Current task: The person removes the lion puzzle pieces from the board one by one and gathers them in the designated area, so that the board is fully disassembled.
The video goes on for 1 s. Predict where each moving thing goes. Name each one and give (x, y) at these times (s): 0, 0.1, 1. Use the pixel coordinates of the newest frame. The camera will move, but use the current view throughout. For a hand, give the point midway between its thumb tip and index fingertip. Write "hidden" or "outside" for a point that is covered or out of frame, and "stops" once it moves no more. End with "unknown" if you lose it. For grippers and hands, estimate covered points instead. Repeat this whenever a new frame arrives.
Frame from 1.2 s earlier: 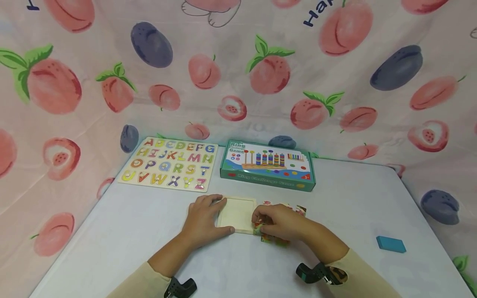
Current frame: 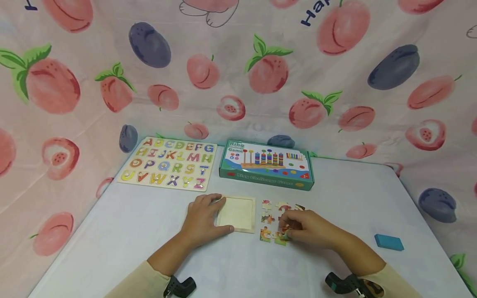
colorful lion jigsaw piece: (285, 232) (288, 232) (300, 238)
right hand: (284, 230) (287, 230) (298, 235)

